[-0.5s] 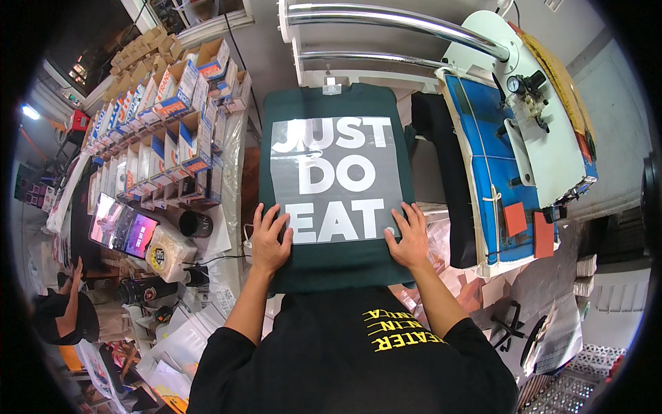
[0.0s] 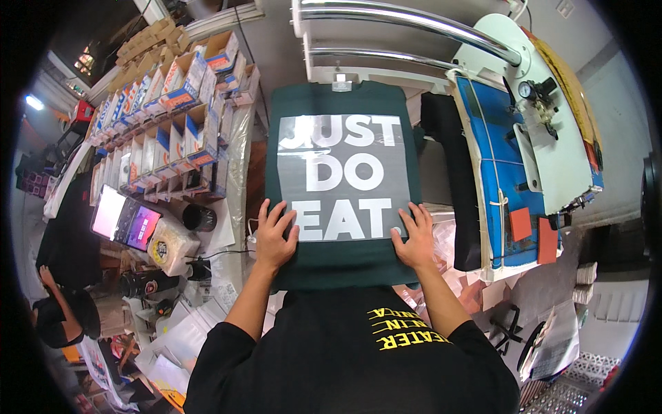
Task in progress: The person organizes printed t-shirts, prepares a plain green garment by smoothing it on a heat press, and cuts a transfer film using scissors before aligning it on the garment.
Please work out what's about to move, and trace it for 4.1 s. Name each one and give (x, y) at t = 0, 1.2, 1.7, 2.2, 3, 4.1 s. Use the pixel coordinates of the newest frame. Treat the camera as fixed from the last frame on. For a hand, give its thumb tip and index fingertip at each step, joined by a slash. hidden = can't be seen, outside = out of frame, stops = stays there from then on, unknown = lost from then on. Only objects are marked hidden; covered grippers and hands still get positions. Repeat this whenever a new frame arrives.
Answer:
left hand: (295, 228)/(293, 213) (294, 228)/(293, 213) (295, 228)/(293, 215) (265, 147)/(288, 161) (225, 136)/(235, 131) (295, 224)/(295, 206)
right hand: (396, 231)/(402, 212) (395, 231)/(402, 211) (398, 230)/(404, 214) (427, 152)/(408, 158) (448, 130)/(440, 125) (390, 227)/(396, 209)

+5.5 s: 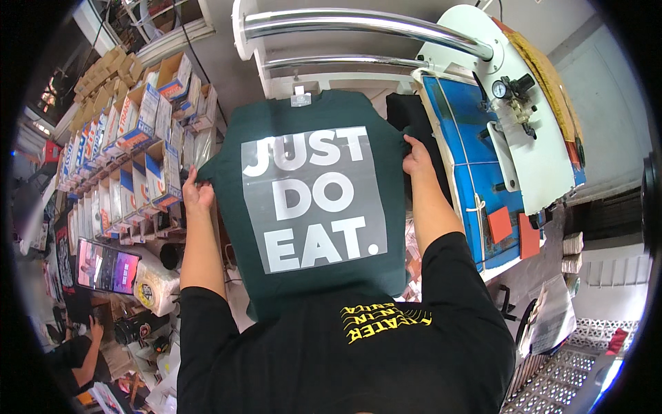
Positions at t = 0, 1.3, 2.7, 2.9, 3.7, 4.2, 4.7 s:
blue and white heat press head: (499, 160) (499, 160) (388, 189) (345, 198) (327, 203) stops
black t-shirt with rice bowl print: (426, 145) (426, 145) (426, 145) (426, 145) (426, 145) (455, 180) (480, 260)
left hand: (191, 170)/(192, 165) (251, 254)/(251, 247) (250, 247)/(248, 245) (210, 255)/(208, 253) (426, 340)/(427, 326) (425, 260)/(423, 258) (437, 386)/(439, 359)
right hand: (402, 134)/(396, 134) (398, 231)/(400, 225) (414, 258)/(483, 226) (346, 279)/(408, 249) (487, 223)/(488, 224) (506, 217)/(504, 221) (596, 230)/(590, 214)

